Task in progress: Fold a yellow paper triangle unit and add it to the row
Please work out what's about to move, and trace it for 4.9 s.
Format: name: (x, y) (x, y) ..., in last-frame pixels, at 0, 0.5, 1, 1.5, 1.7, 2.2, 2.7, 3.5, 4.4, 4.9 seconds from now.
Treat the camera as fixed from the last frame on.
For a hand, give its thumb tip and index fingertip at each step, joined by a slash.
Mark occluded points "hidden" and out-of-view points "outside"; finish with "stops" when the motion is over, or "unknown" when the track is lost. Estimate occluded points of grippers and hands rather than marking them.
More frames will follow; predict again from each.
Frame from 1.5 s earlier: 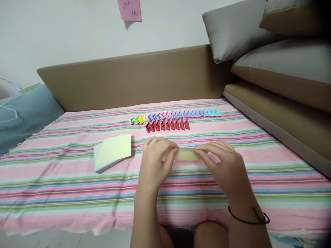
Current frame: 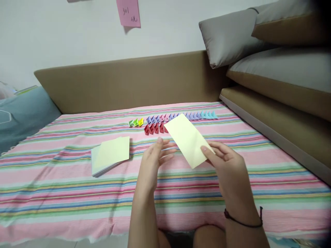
pale yellow creased paper sheet: (189, 140) (177, 145) (188, 151) (189, 155) (190, 160) (190, 152) (188, 155) (177, 141) (194, 145) (200, 144)
left hand: (164, 139)/(170, 141) (180, 147)/(179, 142) (178, 151)/(178, 148) (168, 149)/(171, 141) (172, 151)/(174, 142) (172, 150)/(174, 152) (171, 146)/(170, 151) (177, 138)/(171, 129) (190, 146)/(186, 143) (194, 148)/(191, 146)
right hand: (203, 146)/(203, 143) (186, 152)/(184, 139) (198, 150)/(196, 155) (205, 149)/(198, 140) (200, 152)/(200, 143) (203, 148)/(201, 143) (199, 152)/(196, 149) (199, 154)/(187, 145) (197, 145)/(201, 140) (200, 143)/(200, 138)

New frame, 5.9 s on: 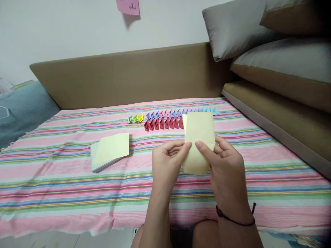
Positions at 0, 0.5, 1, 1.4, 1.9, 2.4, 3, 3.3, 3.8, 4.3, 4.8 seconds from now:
pale yellow creased paper sheet: (198, 142) (194, 144) (191, 145) (191, 152) (193, 159) (192, 160) (189, 165) (190, 164) (191, 170) (186, 172) (186, 172)
left hand: (193, 143)/(192, 144) (188, 144)/(187, 145) (185, 143)/(184, 145) (186, 149)/(185, 151) (188, 155)/(188, 160) (186, 156)/(186, 159) (188, 144)/(187, 145) (188, 145)/(187, 147) (186, 146)/(188, 147) (183, 146)/(184, 147) (183, 148)/(184, 148)
right hand: (198, 141)/(202, 133) (201, 142)/(206, 135) (201, 141)/(203, 133) (203, 142)/(206, 132) (209, 140)/(213, 132) (213, 140)/(218, 132) (204, 144)/(206, 139) (201, 143)/(202, 145) (193, 152)/(191, 145) (195, 147)/(197, 148) (198, 146)/(201, 146)

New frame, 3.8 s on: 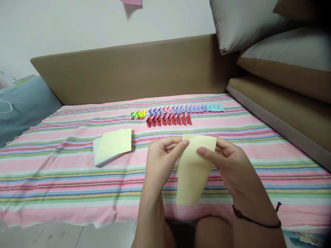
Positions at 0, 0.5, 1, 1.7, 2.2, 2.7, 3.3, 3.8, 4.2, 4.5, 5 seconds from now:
pale yellow creased paper sheet: (195, 166) (190, 168) (190, 168) (192, 168) (187, 156) (185, 155) (184, 151) (185, 153) (187, 163) (185, 166) (196, 141)
left hand: (190, 141)/(193, 142) (187, 141)/(188, 142) (187, 143)/(188, 144) (188, 139)/(188, 142) (182, 134)/(179, 135) (177, 133)/(174, 133) (172, 129)/(170, 130) (175, 135)/(175, 124) (182, 142)/(187, 145) (162, 139)/(170, 141) (193, 137)/(193, 145)
right hand: (198, 147)/(196, 141) (200, 143)/(201, 144) (203, 141)/(206, 142) (205, 137)/(202, 137) (196, 140)/(192, 141) (198, 141)/(190, 139) (196, 140)/(189, 140) (194, 143)/(189, 148) (192, 146)/(187, 153) (193, 152)/(187, 159) (208, 135)/(203, 134)

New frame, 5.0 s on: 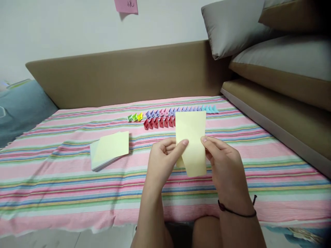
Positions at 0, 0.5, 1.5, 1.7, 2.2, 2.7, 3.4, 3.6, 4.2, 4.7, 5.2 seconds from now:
pale yellow creased paper sheet: (191, 143) (192, 141) (186, 159) (187, 159) (186, 159) (184, 139) (190, 142) (185, 146) (187, 150) (184, 157) (186, 161)
left hand: (187, 139)/(188, 146) (186, 142)/(187, 144) (177, 143)/(183, 146) (176, 142)/(182, 147) (176, 142)/(181, 148) (167, 136)/(169, 138) (182, 136)/(180, 137) (185, 141)/(182, 138) (188, 143)/(183, 141) (183, 139)/(179, 136) (192, 144)/(186, 142)
right hand: (202, 137)/(198, 136) (201, 137)/(198, 135) (187, 146)/(182, 149) (189, 147)/(184, 149) (191, 147)/(185, 149) (205, 139)/(208, 123) (196, 140)/(200, 132) (190, 144)/(193, 136) (193, 140)/(194, 139) (189, 147)/(189, 147) (194, 142)/(193, 142)

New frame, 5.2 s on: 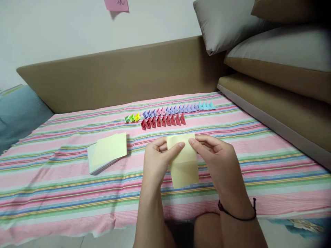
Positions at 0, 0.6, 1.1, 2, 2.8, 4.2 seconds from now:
pale yellow creased paper sheet: (183, 161) (183, 162) (186, 162) (185, 168) (189, 160) (183, 157)
left hand: (188, 143)/(183, 141) (190, 145)/(184, 142) (187, 142)/(183, 143) (172, 135)/(171, 141) (181, 141)/(181, 151) (179, 146)/(183, 145)
right hand: (190, 140)/(190, 141) (192, 139)/(190, 139) (193, 137)/(192, 137) (190, 138)/(189, 139) (196, 135)/(196, 137) (188, 144)/(184, 138)

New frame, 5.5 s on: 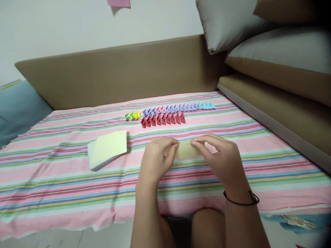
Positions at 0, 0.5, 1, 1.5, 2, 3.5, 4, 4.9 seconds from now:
pale yellow creased paper sheet: (186, 150) (182, 141) (185, 151) (179, 143) (184, 144) (183, 140) (183, 144) (176, 180)
left hand: (176, 145)/(181, 147) (174, 142)/(176, 132) (180, 144)/(182, 148) (171, 134)/(167, 137) (180, 140)/(178, 142) (183, 134)/(181, 135) (175, 144)/(179, 144) (181, 169)/(167, 170)
right hand: (195, 143)/(192, 146) (193, 141)/(190, 143) (190, 143)/(188, 146) (189, 139)/(185, 138) (192, 136)/(188, 138) (191, 132)/(188, 137) (185, 143)/(179, 138) (183, 164)/(180, 168)

